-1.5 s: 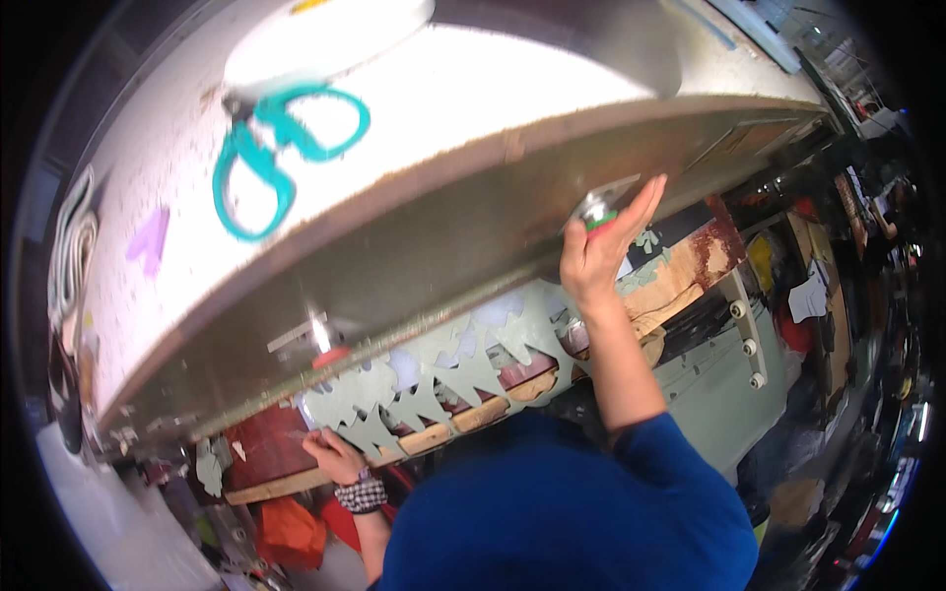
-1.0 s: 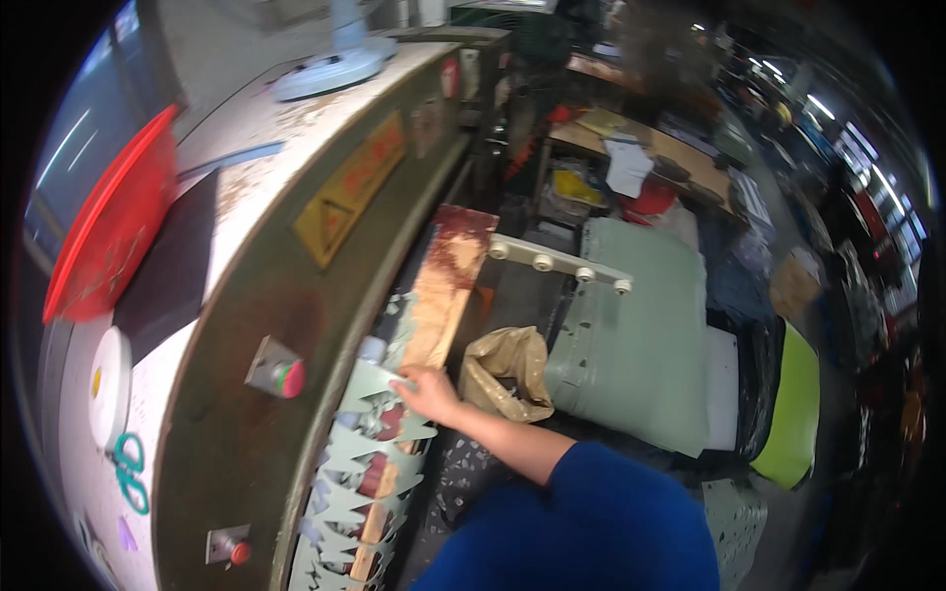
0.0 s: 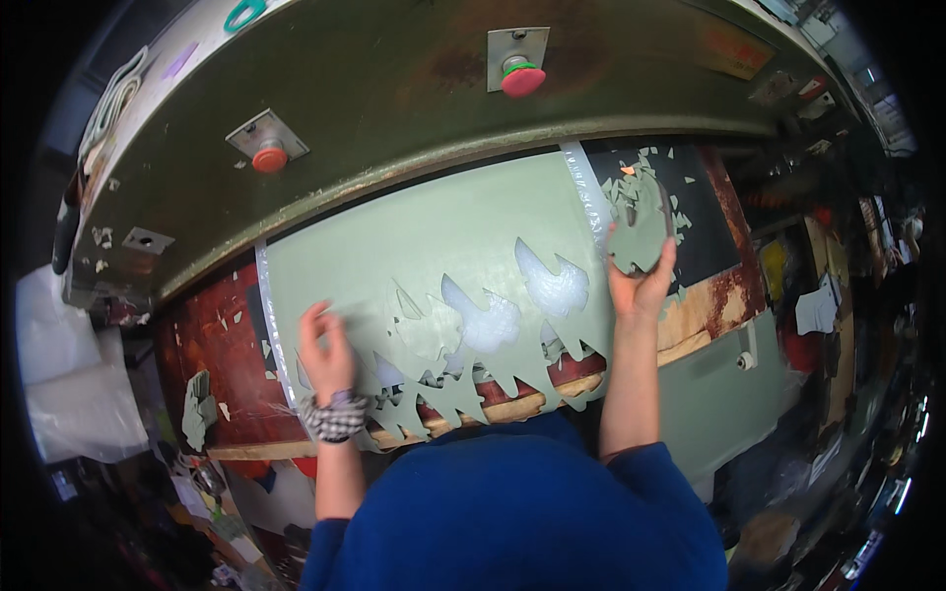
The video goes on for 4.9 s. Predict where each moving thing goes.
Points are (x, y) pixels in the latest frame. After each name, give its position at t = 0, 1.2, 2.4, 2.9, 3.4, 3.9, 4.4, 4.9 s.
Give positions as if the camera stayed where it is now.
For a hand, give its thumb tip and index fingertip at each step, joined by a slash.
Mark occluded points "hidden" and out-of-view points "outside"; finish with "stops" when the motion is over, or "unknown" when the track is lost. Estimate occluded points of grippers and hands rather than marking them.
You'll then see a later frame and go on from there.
dark metal cutting die: (639, 229) (584, 265) (584, 265) (584, 265) (584, 265) (584, 265) (598, 252) (662, 255)
stack of pale green cut pieces: (414, 328) (428, 322) (438, 355) (414, 326) (301, 327) (315, 357) (256, 362) (255, 353)
left hand: (334, 319)/(325, 303) (412, 321)/(397, 312) (422, 371)/(423, 356) (439, 365)/(432, 328) (294, 363)/(287, 345) (304, 395)/(295, 372) (274, 396)/(253, 377) (320, 337)/(299, 312)
right hand: (663, 241)/(642, 217) (442, 318)/(442, 297) (498, 377)/(511, 407) (481, 372)/(481, 374) (432, 404)/(433, 404) (397, 414)/(398, 414) (600, 266)/(626, 238) (683, 256)/(661, 235)

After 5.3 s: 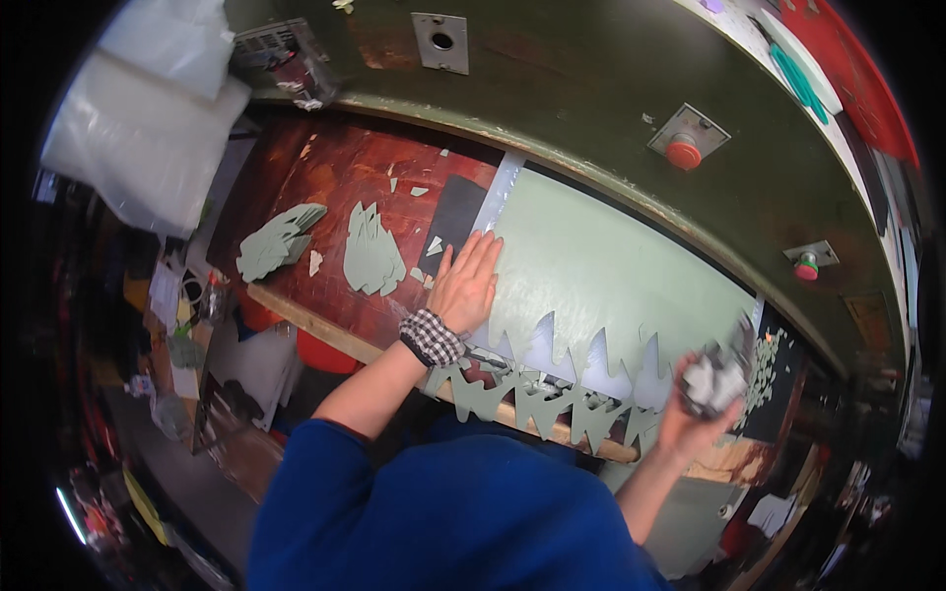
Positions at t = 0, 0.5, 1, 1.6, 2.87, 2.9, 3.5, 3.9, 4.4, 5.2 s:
dark metal cutting die: (715, 377) (524, 257) hidden hidden (613, 240) (624, 245) (587, 253) hidden hidden (582, 271)
pale green sheet with cut-outs: (599, 303) (599, 303) (575, 319) (615, 284) (599, 293) (599, 293) (599, 293) (589, 286) (606, 281) (598, 298)
red-brown wooden sliding table: (547, 325) (547, 325) (546, 341) (625, 309) (548, 295) (548, 295) (548, 295) (571, 300) (587, 286) (556, 308)
left hand: (490, 280)/(496, 241) (483, 271)/(484, 228) (439, 268)/(432, 278) (415, 223)/(408, 216) (498, 237)/(492, 234) (493, 239)/(487, 236) (481, 239)/(482, 220) (461, 246)/(450, 262) (454, 234)/(449, 247) (472, 267)/(472, 252)
right hand: (736, 403)/(726, 361) (514, 289)/(562, 248) (743, 260)/(796, 301) (703, 345)/(706, 351) (605, 271)/(631, 243) (616, 274)/(644, 248) (615, 283)/(673, 250) (762, 240)/(805, 270) (678, 297)/(685, 288) (562, 295)/(619, 261)

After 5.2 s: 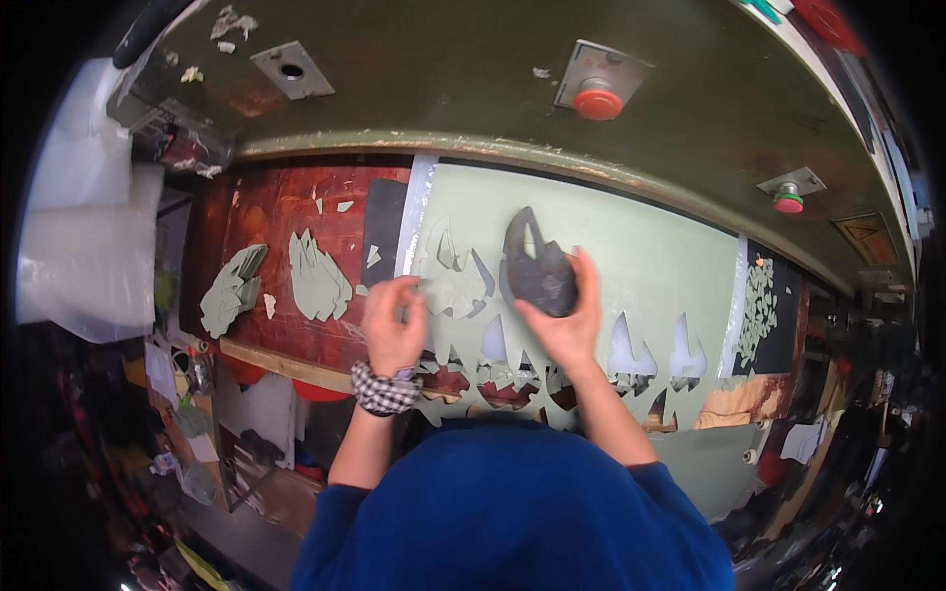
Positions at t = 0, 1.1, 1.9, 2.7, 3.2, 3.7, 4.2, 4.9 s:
dark metal cutting die: (538, 267) (603, 265) hidden (579, 271) (600, 308) (728, 333) (653, 271) (643, 258)
pale green sheet with cut-outs: (562, 295) (566, 292) (551, 284) (556, 316) (587, 324) (587, 324) (575, 289) (552, 269)
red-brown wooden sliding table: (517, 318) (530, 316) (543, 300) (541, 344) (573, 369) (573, 369) (563, 316) (546, 284)
left hand: (417, 296)/(412, 281) (399, 280)/(390, 255) (380, 256)/(377, 274) (360, 326)/(355, 317) (576, 315)/(572, 317) (538, 303)/(537, 287) (371, 301)/(360, 284) (383, 230)/(381, 247)
right hand: (521, 301)/(577, 247) (588, 294)/(656, 250) (727, 267)/(767, 274) (563, 315)/(616, 259) (615, 347)/(643, 299) (725, 365)/(740, 337) (647, 293)/(708, 243) (730, 230)/(788, 242)

